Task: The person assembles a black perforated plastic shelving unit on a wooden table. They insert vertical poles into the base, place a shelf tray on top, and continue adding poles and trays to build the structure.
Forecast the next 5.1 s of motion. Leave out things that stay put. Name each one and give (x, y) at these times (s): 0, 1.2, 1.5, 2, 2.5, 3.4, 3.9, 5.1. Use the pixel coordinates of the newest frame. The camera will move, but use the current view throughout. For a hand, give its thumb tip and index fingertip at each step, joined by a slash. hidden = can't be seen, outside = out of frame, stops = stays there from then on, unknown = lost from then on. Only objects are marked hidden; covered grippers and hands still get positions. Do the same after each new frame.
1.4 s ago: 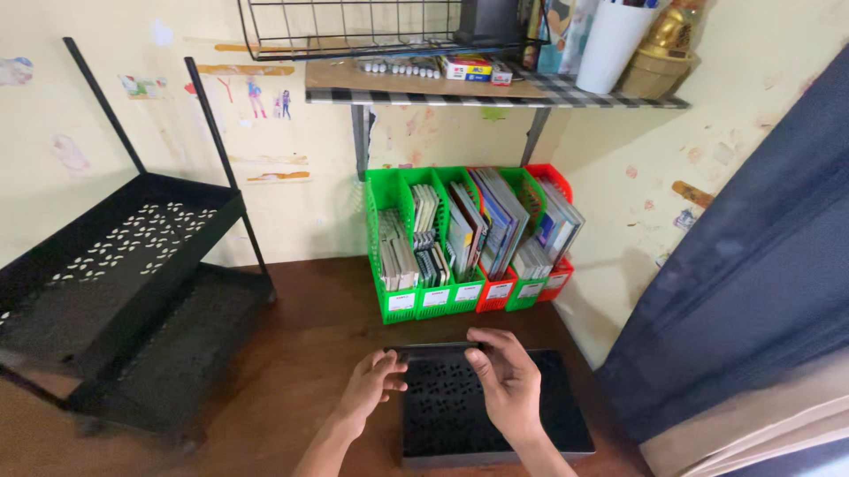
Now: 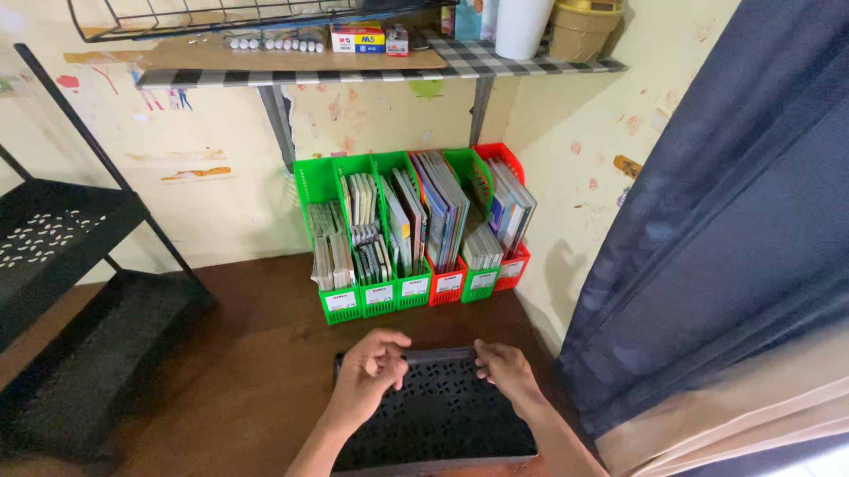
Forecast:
black wheeled shelving unit: (66, 285) (66, 285) (66, 285) (66, 285) (66, 285) (66, 285) (66, 285) (134, 310)
loose black pole: (438, 355) (425, 373) (421, 364) stops
left hand: (402, 364)/(404, 348) (372, 392)/(357, 374) (372, 383)/(359, 367) (377, 394)/(368, 371) (330, 413)/(321, 371) (202, 363)/(180, 314) (29, 391)/outside outside
right hand: (478, 342)/(477, 361) (475, 383)/(492, 368) (475, 377)/(492, 358) (460, 388)/(470, 360) (385, 388)/(395, 351) (252, 347)/(262, 300) (82, 370)/(81, 317) (5, 368)/outside

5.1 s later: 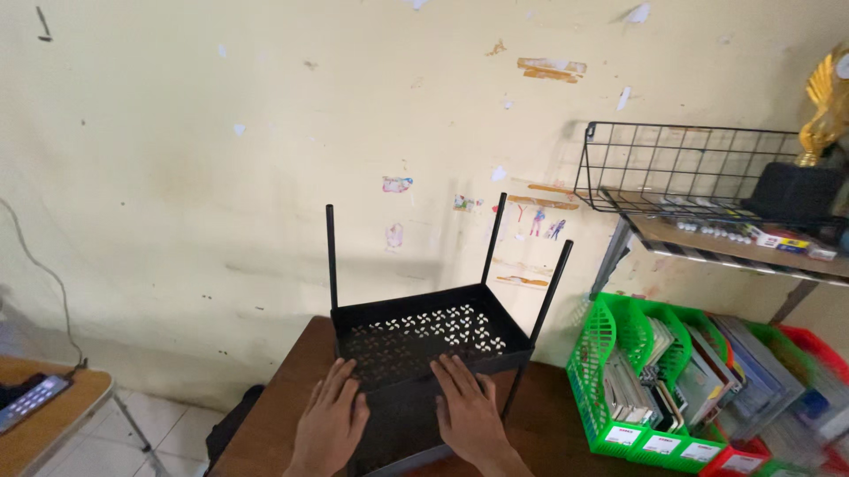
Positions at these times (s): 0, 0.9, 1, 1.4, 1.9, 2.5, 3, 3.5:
black wheeled shelving unit: (422, 364) (398, 352) (401, 352) (388, 346) (372, 330) (436, 354) (453, 376) (455, 373)
left hand: (361, 395)/(354, 380) (429, 423)/(404, 369) (424, 414)/(388, 357) (317, 355)/(308, 335) (394, 404)/(387, 354) (385, 419)/(375, 372) (395, 437)/(379, 385) (393, 439)/(386, 402)
right hand: (440, 399)/(436, 363) (452, 455)/(438, 418) (471, 444)/(468, 407) (463, 407)/(475, 360) (399, 416)/(404, 364) (369, 389)/(373, 366) (367, 364)/(376, 404) (378, 370)/(373, 407)

